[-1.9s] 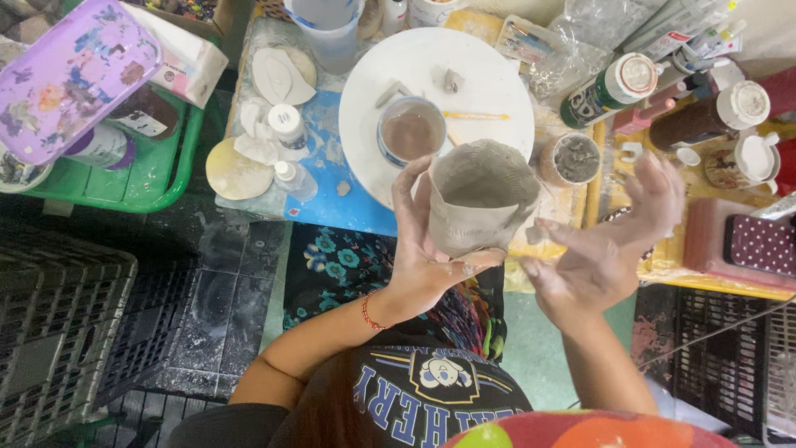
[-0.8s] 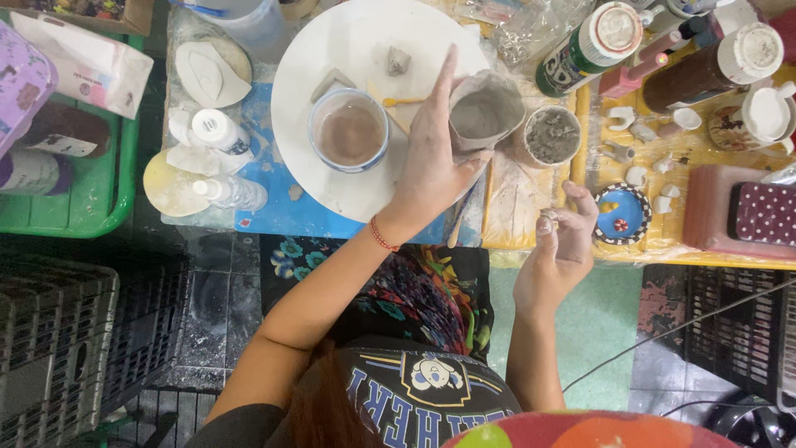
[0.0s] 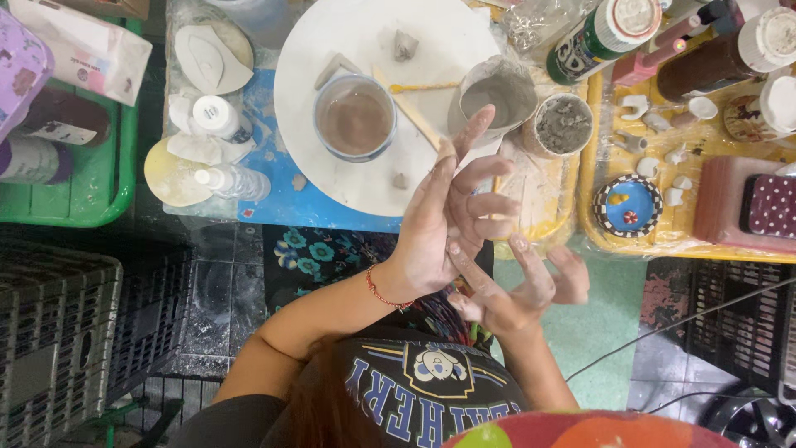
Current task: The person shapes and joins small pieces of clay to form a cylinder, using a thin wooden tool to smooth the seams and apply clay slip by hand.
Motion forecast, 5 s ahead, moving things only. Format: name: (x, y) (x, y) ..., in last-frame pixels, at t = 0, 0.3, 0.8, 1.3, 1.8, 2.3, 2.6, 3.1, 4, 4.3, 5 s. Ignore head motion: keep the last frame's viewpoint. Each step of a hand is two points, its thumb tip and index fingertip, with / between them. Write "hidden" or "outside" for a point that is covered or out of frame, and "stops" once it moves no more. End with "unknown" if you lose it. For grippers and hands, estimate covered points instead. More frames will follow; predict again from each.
small piece of soft clay: (479, 228) (443, 236) (428, 236) (421, 237) (411, 250) (405, 249) (401, 251) (397, 256) (332, 245) (366, 246) (379, 249)
left hand: (440, 155)/(481, 122) (410, 160)/(473, 127) (368, 181)/(415, 139) (351, 162)/(449, 128) (365, 162)/(431, 132) (326, 177)/(379, 148) (326, 178)/(400, 140) (305, 193)/(402, 145) (246, 204)/(288, 160) (312, 198)/(354, 170) (340, 191)/(381, 166)
right hand: (449, 292)/(459, 255) (443, 292)/(460, 244) (421, 297)/(437, 252) (437, 277)/(441, 240) (404, 311)/(419, 257) (393, 310)/(415, 268) (447, 299)/(448, 246) (429, 296)/(413, 255) (462, 229)/(469, 218) (493, 210)/(511, 204) (520, 255)/(509, 255)

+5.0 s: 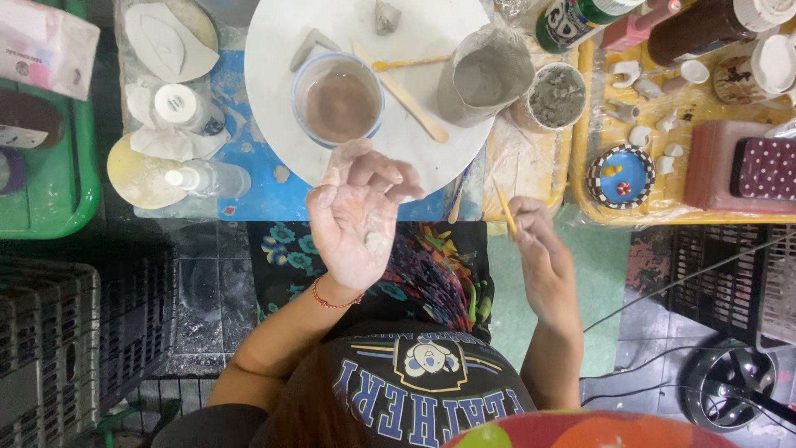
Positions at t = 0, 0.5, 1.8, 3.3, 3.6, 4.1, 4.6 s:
small piece of soft clay: (374, 241) (408, 258) (406, 248) (413, 250) (412, 248) (409, 246) (405, 250)
thin yellow-handled tool: (505, 209) (463, 252) (579, 134) (549, 172) (546, 177) (536, 174) (536, 184)
left hand: (327, 181)/(370, 150) (379, 165)/(457, 146) (382, 187)/(432, 170) (391, 187)/(435, 177) (390, 186)/(434, 176) (386, 185)/(428, 173) (371, 180)/(432, 160)
right hand: (520, 236)/(509, 236) (482, 271)/(479, 249) (584, 148)/(583, 137) (534, 179)/(540, 171) (526, 194)/(532, 172) (518, 184)/(530, 177) (535, 186)/(529, 176)

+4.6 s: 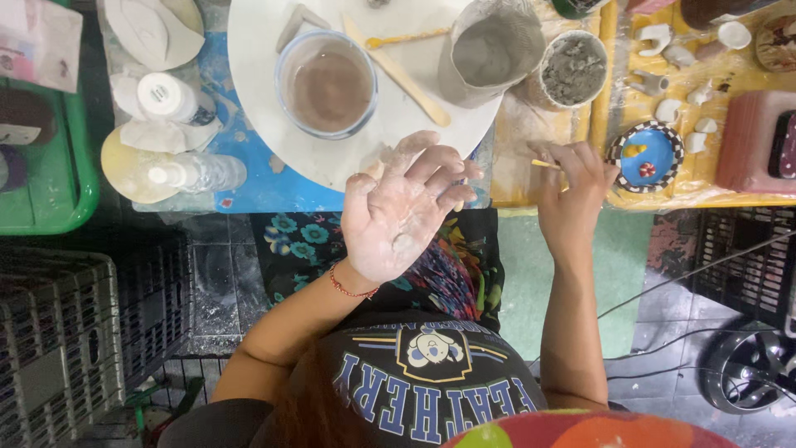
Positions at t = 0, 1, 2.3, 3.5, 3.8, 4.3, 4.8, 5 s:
small piece of soft clay: (403, 244) (406, 236) (394, 251) (391, 248) (395, 247) (390, 259) (396, 256) (397, 259)
thin yellow-handled tool: (549, 165) (429, 267) (430, 261) (428, 261) (432, 248) (428, 275) (451, 270) (457, 266)
left hand: (365, 169)/(430, 145) (337, 143)/(428, 124) (317, 172)/(414, 154) (296, 178)/(395, 147) (302, 176)/(400, 153) (294, 183)/(388, 136) (299, 170)/(409, 124) (298, 174)/(415, 135)
right hand: (547, 167)/(542, 157) (436, 270)/(454, 265) (436, 270)/(445, 276) (437, 274)/(439, 279) (445, 258)/(445, 265) (434, 285)/(442, 291) (453, 273)/(469, 270) (459, 275)/(468, 267)

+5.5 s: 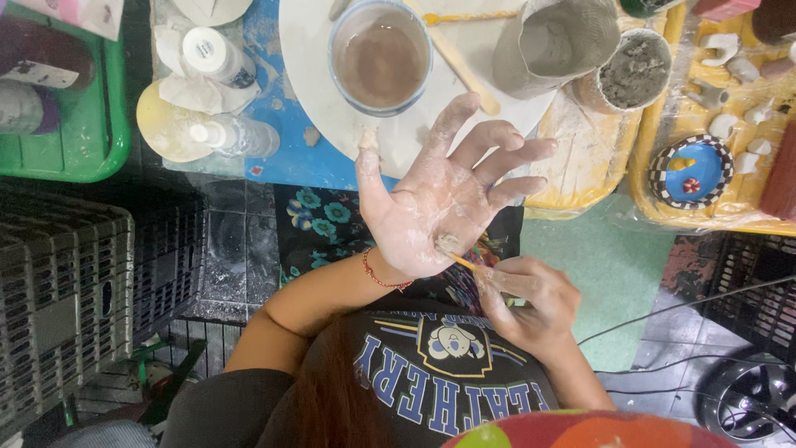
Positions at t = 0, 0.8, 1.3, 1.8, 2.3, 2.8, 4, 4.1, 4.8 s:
gray clay cylinder: (558, 42) (558, 42) (558, 42) (558, 42) (558, 42) (558, 42) (558, 42) (558, 42) (569, 14)
small piece of soft clay: (446, 243) (447, 232) (454, 237) (459, 239) (455, 233) (455, 235) (462, 235) (471, 233) hidden
thin yellow-handled tool: (473, 266) (496, 266) (487, 263) (493, 261) (490, 260) (504, 267) (492, 248) (507, 237) (590, 97)
left hand: (359, 134)/(470, 109) (361, 135)/(475, 115) (379, 148)/(486, 146) (390, 150)/(496, 157) (384, 143)/(492, 143) (383, 152)/(491, 148) (388, 149)/(504, 150) (396, 148)/(518, 135) (537, 95)/(598, 18)
right hand: (482, 276)/(497, 272) (503, 272)/(518, 271) (494, 270)/(511, 267) (497, 265)/(515, 267) (498, 269)/(513, 268) (511, 268)/(528, 270) (502, 255)/(516, 253) (518, 248)/(537, 249) (609, 102)/(617, 99)

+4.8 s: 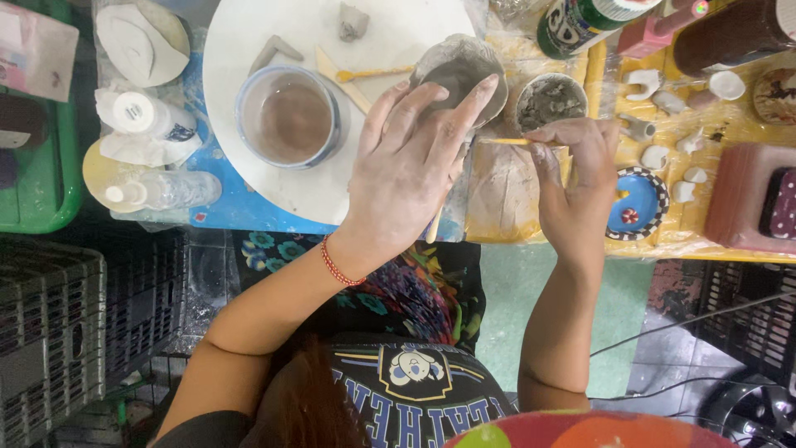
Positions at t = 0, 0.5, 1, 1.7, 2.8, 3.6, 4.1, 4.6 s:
gray clay cylinder: (458, 80) (460, 81) (459, 78) (457, 77) (461, 92) (442, 160) stops
small piece of soft clay: hidden hidden hidden hidden hidden (359, 263) (325, 290) (326, 296)
thin yellow-handled tool: (515, 141) (507, 133) (512, 134) (511, 131) (519, 147) (425, 274) (399, 273) (423, 265)
round white turntable: (341, 95) (341, 95) (341, 95) (341, 95) (348, 97) (327, 109) stops
left hand: (452, 147)/(479, 86) (454, 140)/(480, 78) (453, 137)/(481, 73) (456, 131)/(481, 78) (442, 149)/(486, 103) (239, 190)/(381, 94) (184, 247)/(327, 136) (203, 264)/(352, 150)
right hand: (534, 145)/(540, 143) (521, 137)/(528, 132) (530, 132)/(536, 135) (527, 132)/(533, 134) (532, 149)/(535, 152) (438, 268)/(455, 272) (414, 272)/(421, 274) (438, 264)/(447, 269)

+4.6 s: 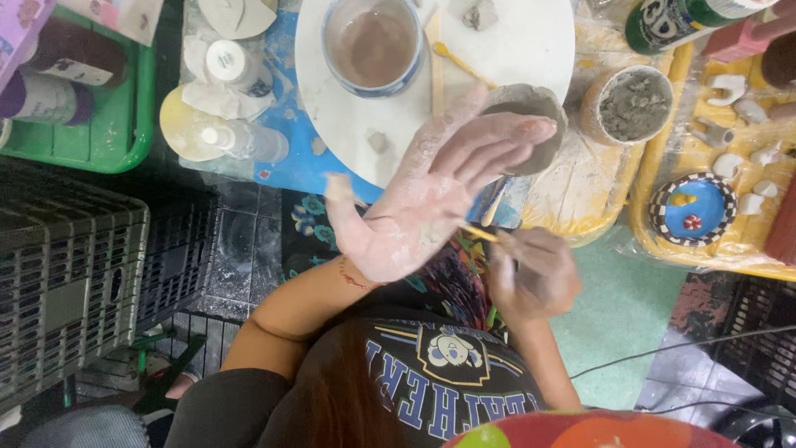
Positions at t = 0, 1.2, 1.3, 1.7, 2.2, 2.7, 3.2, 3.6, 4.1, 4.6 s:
gray clay cylinder: (525, 128) (511, 124) (512, 123) (513, 123) (510, 124) (510, 123) (509, 124) (508, 124) (512, 121) (509, 131)
thin yellow-handled tool: (488, 235) (532, 185) (534, 185) (529, 188) (526, 189) (524, 192) (535, 196) (532, 179) (559, 180) (638, 154)
left hand: (322, 187)/(476, 93) (488, 165)/(536, 129) (487, 164)/(537, 128) (490, 163)/(538, 124) (482, 164)/(536, 127) (478, 168)/(533, 129) (486, 167)/(531, 129) (474, 162)/(528, 122) (476, 161)/(528, 122) (485, 185)/(520, 130)
right hand: (502, 236)/(514, 240) (540, 191)/(555, 191) (544, 192)/(559, 193) (537, 197)/(552, 197) (535, 198)/(548, 198) (535, 203)/(546, 200) (546, 204)/(554, 204) (549, 184)/(559, 183) (573, 187)/(581, 188) (640, 158)/(664, 150)

